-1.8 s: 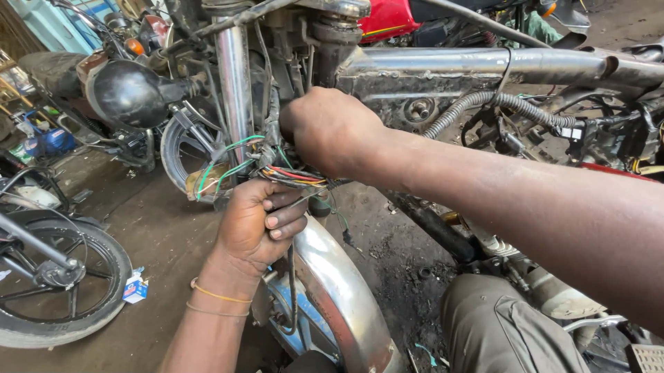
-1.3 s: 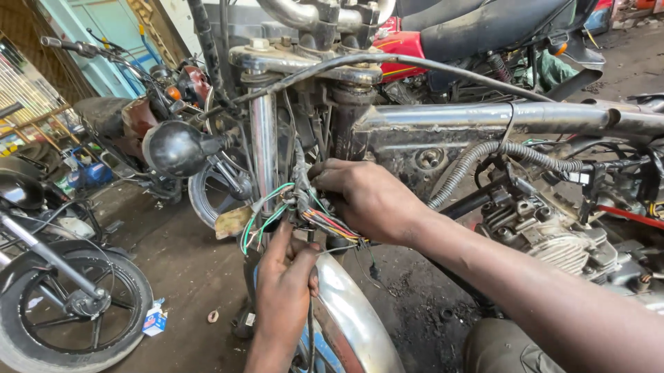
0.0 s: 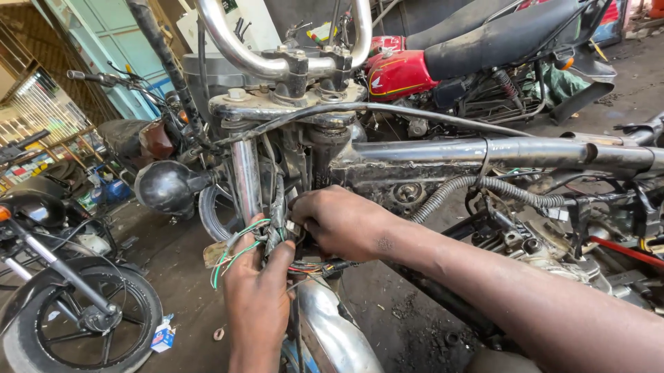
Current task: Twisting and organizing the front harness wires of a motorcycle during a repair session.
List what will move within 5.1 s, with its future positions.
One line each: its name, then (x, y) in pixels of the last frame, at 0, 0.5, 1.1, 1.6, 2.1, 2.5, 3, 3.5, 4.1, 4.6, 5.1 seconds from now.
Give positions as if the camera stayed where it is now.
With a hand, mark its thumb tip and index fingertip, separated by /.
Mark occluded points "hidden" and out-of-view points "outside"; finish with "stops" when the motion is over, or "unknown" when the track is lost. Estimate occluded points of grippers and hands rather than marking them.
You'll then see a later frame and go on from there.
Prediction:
multicolored wiring harness: (309, 266) (301, 271) (304, 273) (300, 269) (304, 265) (273, 257) (290, 202) (293, 219) (311, 211) (319, 215) (317, 225)
green wire piece with white connector: (234, 252) (226, 236) (210, 257) (210, 270) (232, 264) (234, 256) (234, 256) (257, 266) (221, 273) (221, 273) (235, 269)
left hand: (286, 242)/(274, 214) (281, 254)/(238, 209) (279, 264)/(244, 224) (250, 277)/(242, 255) (265, 265)/(273, 262) (134, 352)/(133, 326) (274, 277)/(262, 291) (269, 247)/(268, 245) (219, 312)/(226, 317) (285, 361)/(290, 313) (277, 269)/(281, 236)
right hand: (311, 225)/(313, 232) (302, 211)/(292, 210) (311, 220)/(306, 213) (342, 268)/(321, 287) (288, 261)/(289, 268) (269, 279)/(287, 268) (294, 193)/(310, 208) (297, 221)/(312, 221) (317, 217)/(332, 218) (335, 216)/(337, 213) (327, 230)/(321, 219)

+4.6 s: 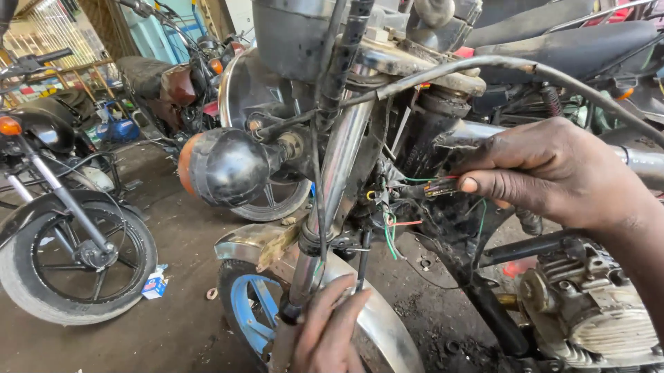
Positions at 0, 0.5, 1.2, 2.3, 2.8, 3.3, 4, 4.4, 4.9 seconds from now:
multicolored wiring harness: (438, 188) (428, 198) (428, 221) (431, 214) (419, 219) (431, 195) (431, 219) (438, 225) (437, 238)
green wire piece with white connector: (390, 230) (360, 227) (355, 241) (380, 204) (359, 289) (215, 370) (336, 323) (331, 345) (416, 365)
left hand: (344, 341)/(360, 290) (359, 239)/(364, 204) (363, 237)/(354, 242) (369, 207)/(363, 244) (310, 285)/(261, 314) outside/(229, 348) (324, 355)/(346, 335) outside/(334, 360) (354, 372)/(374, 361)
right hand: (467, 191)/(457, 189) (457, 206)/(440, 193) (430, 281)/(442, 267) (377, 219)/(373, 210) (399, 219)/(387, 182) (412, 230)/(393, 198) (398, 260)/(389, 220) (399, 227)/(397, 213) (398, 231)/(380, 235)

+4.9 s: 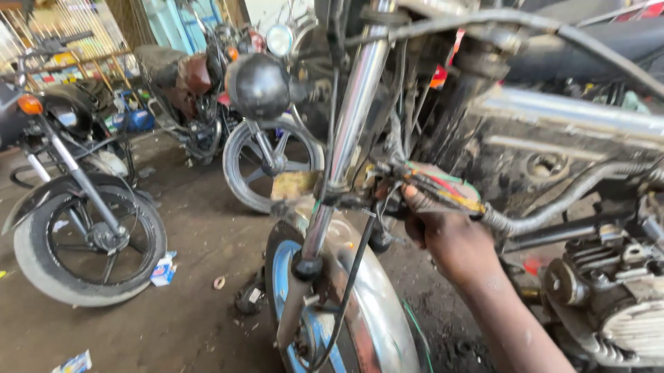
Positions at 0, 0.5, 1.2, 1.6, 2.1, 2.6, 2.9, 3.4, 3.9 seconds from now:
multicolored wiring harness: (444, 191) (437, 190) (429, 199) (446, 184) (416, 186) (441, 185) (453, 174) (451, 181) (432, 192)
left hand: (354, 334)/(375, 328) (395, 234)/(357, 193) (416, 254)/(412, 251) (410, 198)/(398, 173) (389, 185)/(396, 180) (367, 190)/(366, 207) (351, 195)/(348, 211) (374, 189)/(360, 178) (378, 211)/(371, 183)
right hand: (404, 181)/(386, 191) (407, 182)/(393, 183) (423, 213)/(400, 185) (442, 181)/(432, 174) (407, 209)/(412, 193) (395, 204)/(417, 174) (410, 165)/(403, 175) (422, 203)/(416, 169) (406, 189)/(393, 167)

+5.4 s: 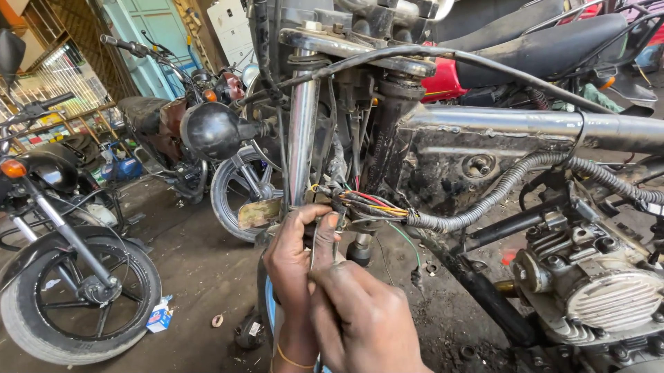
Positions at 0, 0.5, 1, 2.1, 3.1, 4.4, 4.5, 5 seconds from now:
strip of black electrical tape: (316, 249) (309, 221) (304, 204) hidden hidden (343, 242) (346, 249) hidden
left hand: (332, 217)/(330, 213) (285, 209)/(305, 198) (313, 189)/(307, 191) (342, 214)/(341, 201) (322, 227)/(323, 205) (331, 211)/(321, 189) (342, 217)/(322, 188) (340, 229)/(331, 201)
right hand: (320, 289)/(311, 282) (354, 221)/(346, 247) (353, 215)/(343, 189) (353, 209)/(346, 195) (349, 312)/(356, 319) (339, 210)/(336, 237) (340, 214)/(328, 223) (351, 209)/(339, 207)

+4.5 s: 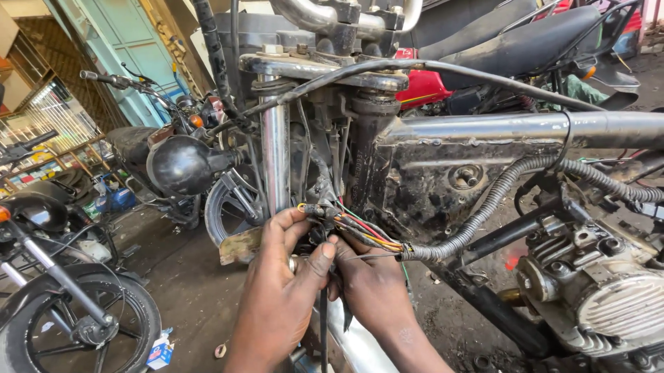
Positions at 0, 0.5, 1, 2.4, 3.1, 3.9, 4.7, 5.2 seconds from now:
multicolored wiring harness: (367, 232) (367, 227) (365, 229) (373, 209) (377, 212) (362, 225) (333, 231) (343, 230)
strip of black electrical tape: (338, 278) hidden hidden (280, 246) (279, 242) hidden hidden (341, 269)
left hand: (330, 245)/(307, 214) (329, 257)/(318, 227) (311, 255)/(313, 234) (297, 240)/(307, 234) (289, 223)/(287, 222) (328, 239)/(298, 213) (322, 246)/(293, 202) (330, 243)/(292, 216)
right hand: (330, 238)/(318, 249) (341, 234)/(328, 231) (336, 236)/(328, 238) (344, 332)/(337, 302) (326, 248)/(344, 220) (342, 244)/(325, 246) (328, 242)/(329, 245) (346, 296)/(356, 280)

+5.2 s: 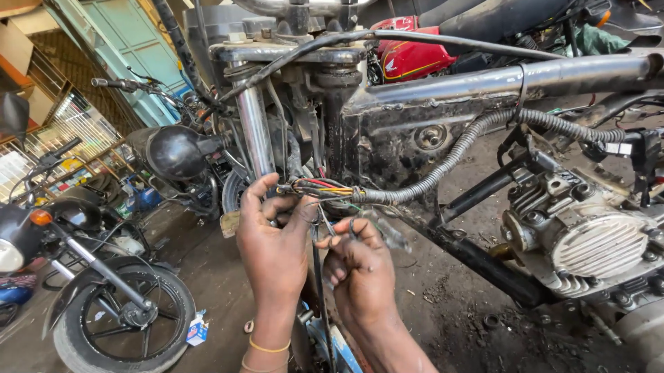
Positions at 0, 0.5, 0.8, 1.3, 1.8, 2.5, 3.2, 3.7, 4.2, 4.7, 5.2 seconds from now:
multicolored wiring harness: (325, 189) (336, 184) (329, 188) (341, 183) (330, 187) (337, 182) (321, 185) (321, 184) (323, 186) (333, 192) (333, 187)
strip of black electrical tape: (326, 222) (289, 219) hidden hidden hidden hidden (262, 255) (280, 255) (258, 232) (273, 240) (291, 251)
left hand: (312, 200)/(278, 180) (297, 224)/(299, 208) (286, 227)/(294, 218) (281, 187)/(280, 183) (281, 195)/(268, 177) (314, 207)/(301, 199) (289, 217)/(288, 216) (280, 193)/(274, 197) (259, 191)/(282, 198) (264, 194)/(254, 204) (284, 204)/(277, 193)
right hand: (333, 245)/(340, 231) (297, 256)/(305, 239) (283, 202)/(321, 234) (318, 191)/(311, 232) (314, 199)/(311, 210) (334, 210)/(332, 211) unknown

